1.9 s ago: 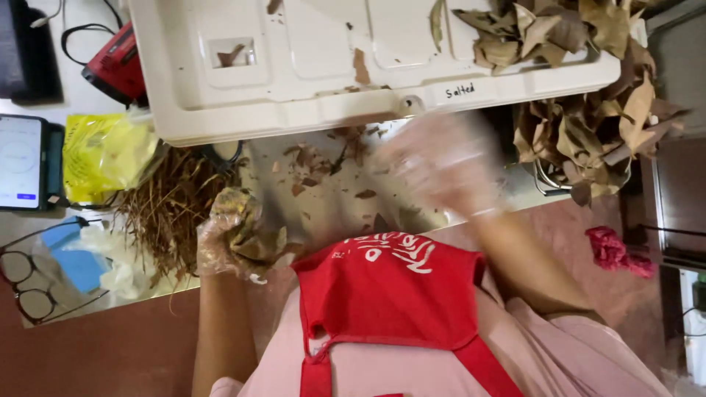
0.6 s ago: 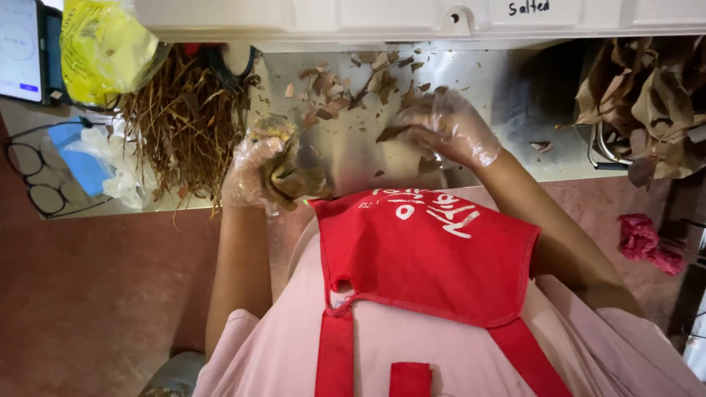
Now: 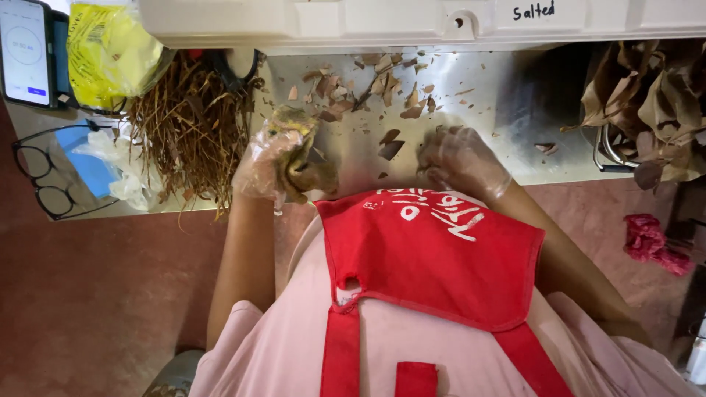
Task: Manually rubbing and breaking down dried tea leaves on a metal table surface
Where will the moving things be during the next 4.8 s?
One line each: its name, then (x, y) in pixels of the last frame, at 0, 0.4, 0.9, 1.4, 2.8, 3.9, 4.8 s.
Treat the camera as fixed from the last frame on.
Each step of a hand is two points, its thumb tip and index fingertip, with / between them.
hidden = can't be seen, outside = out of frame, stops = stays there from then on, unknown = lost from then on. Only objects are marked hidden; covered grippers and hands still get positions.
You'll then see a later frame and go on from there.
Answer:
rolled bundle of dried leaves: (300, 152) (306, 155) (323, 142) (340, 143) (318, 134) (333, 154) (333, 154)
left hand: (295, 145)/(302, 141) (309, 148)/(303, 133) (332, 150)/(329, 137) (343, 144)/(335, 131) (330, 155)/(324, 151) (341, 154)/(331, 149) (336, 173)/(336, 166)
right hand: (420, 174)/(421, 168) (356, 141)/(354, 132) (376, 146)/(379, 139) (366, 139)/(385, 137) (349, 129)/(376, 102) (373, 160)/(368, 155) (390, 158)/(396, 142)

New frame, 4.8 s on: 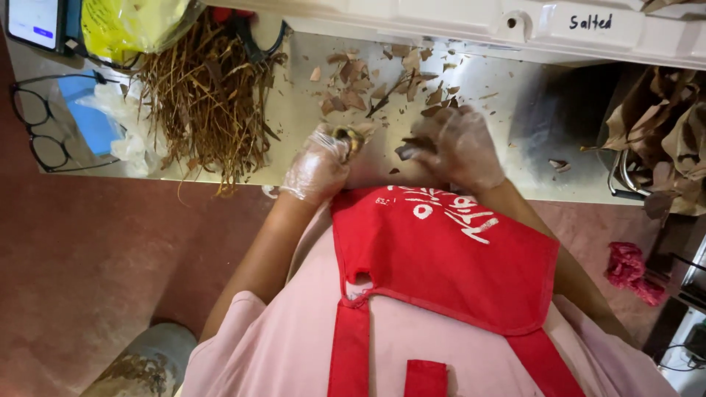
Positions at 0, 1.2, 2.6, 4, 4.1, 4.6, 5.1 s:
rolled bundle of dried leaves: (349, 141) (378, 127) (392, 132) (360, 120) (360, 121) (362, 121) (378, 119)
left hand: (348, 161)/(350, 154) (383, 145)/(375, 137) (385, 130)/(377, 130) (369, 142)/(371, 126) (374, 139)/(377, 117) (373, 143)/(377, 122) (375, 143)/(374, 139)
right hand: (406, 153)/(414, 137) (433, 117)/(433, 123) (428, 159)/(402, 138) (402, 116)/(422, 124) (397, 118)/(421, 119) (415, 104)/(436, 103) (420, 109)/(415, 115)

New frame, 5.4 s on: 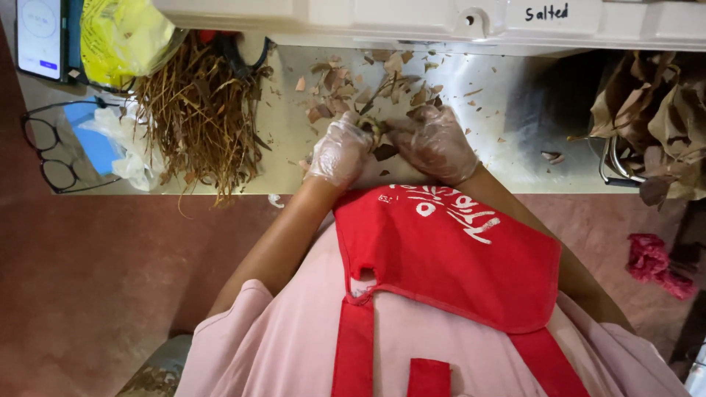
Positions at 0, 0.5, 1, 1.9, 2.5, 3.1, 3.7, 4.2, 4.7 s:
rolled bundle of dried leaves: (371, 132) (371, 136) (374, 130) (355, 151) (373, 144) (376, 142) (381, 146) stops
left hand: (364, 140)/(366, 134) (368, 141)/(358, 134) (358, 137)/(360, 134) (367, 162)/(363, 156) (398, 153)/(377, 148) (377, 144)/(366, 140) (369, 141)/(359, 140) (390, 164)/(359, 147) (381, 150)/(369, 147)
right hand: (394, 136)/(387, 142) (395, 146)/(395, 146) (398, 142)/(397, 139) (391, 143)/(409, 142) (404, 165)/(398, 158) (401, 172)/(405, 165) (408, 163)/(420, 154) (408, 155)/(419, 151) (404, 156)/(421, 151)

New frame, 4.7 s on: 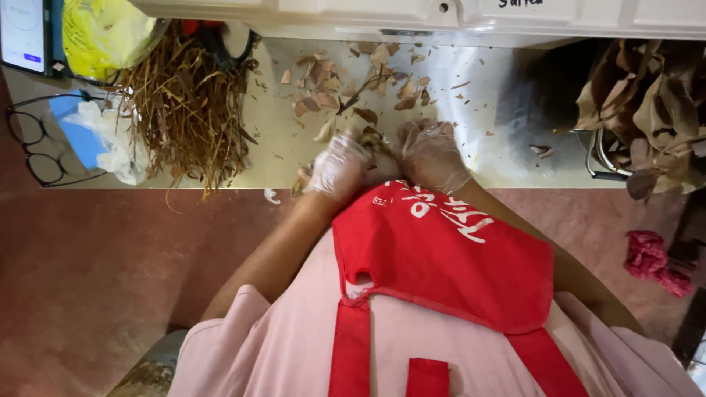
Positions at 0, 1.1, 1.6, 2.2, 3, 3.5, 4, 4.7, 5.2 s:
rolled bundle of dried leaves: (370, 144) (356, 149) (361, 146) (355, 150) (361, 145) (365, 142) (362, 149) (368, 136) (320, 143)
left hand: (370, 146)/(359, 142) (378, 166)/(350, 146) (363, 150)/(345, 141) (362, 157)/(345, 147) (362, 148)/(345, 140) (362, 158)/(346, 149) (373, 152)/(352, 133) (361, 131)/(350, 120) (332, 145)/(333, 124)
right hand: (392, 151)/(410, 146) (392, 164)/(386, 160) (392, 165)/(383, 159) (393, 157)/(389, 156) (394, 169)/(397, 168) (396, 171)/(391, 164) (398, 176)/(390, 169) (394, 176)/(385, 162) (392, 142)/(393, 133)

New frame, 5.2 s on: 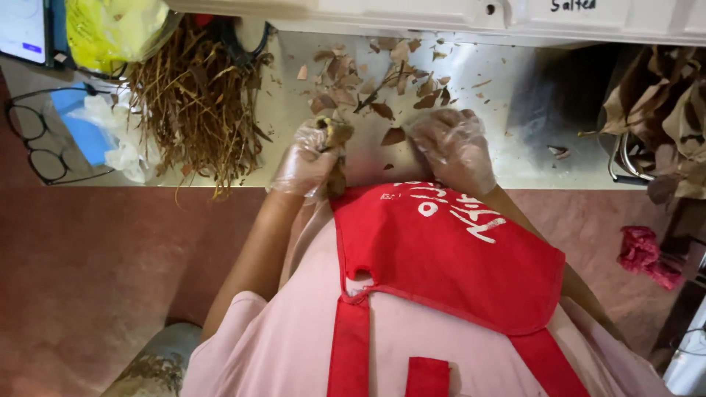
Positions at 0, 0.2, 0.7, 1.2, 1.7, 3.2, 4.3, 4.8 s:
rolled bundle of dried leaves: (335, 141) (338, 141) (343, 140) (373, 151) (433, 153) (385, 139) (344, 145) (356, 141)
left hand: (348, 143)/(349, 121) (343, 149)/(350, 131) (354, 148)/(351, 144) (394, 169)/(377, 164) (455, 174)/(434, 174) (380, 137)/(375, 138) (351, 164)/(351, 155) (364, 160)/(364, 156)
right hand: (411, 142)/(413, 132) (390, 140)/(396, 127) (396, 147)/(406, 149) (400, 149)/(405, 146) (439, 99)/(446, 67) (419, 157)/(418, 157) (394, 126)/(412, 116) (398, 144)/(409, 148)

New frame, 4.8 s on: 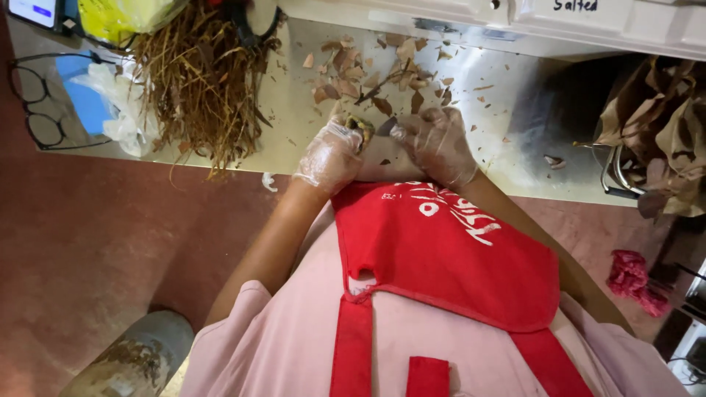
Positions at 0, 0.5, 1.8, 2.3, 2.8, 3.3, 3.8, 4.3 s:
rolled bundle of dried leaves: (356, 132) (369, 139) (371, 134) (373, 131) (380, 133) (380, 127) (367, 125) (376, 127)
left hand: (363, 151)/(363, 147) (375, 154)/(364, 140) (381, 135)/(365, 127) (373, 135)/(368, 138) (384, 121)/(372, 118) (385, 132)/(372, 132) (356, 133)/(367, 127) (389, 146)/(377, 130)
right hand: (398, 139)/(408, 145) (409, 144)/(411, 144) (417, 144)/(419, 147) (398, 132)/(405, 138) (411, 139)/(401, 138) (405, 136)/(417, 135) (404, 139)/(416, 141) (407, 142)/(402, 135)

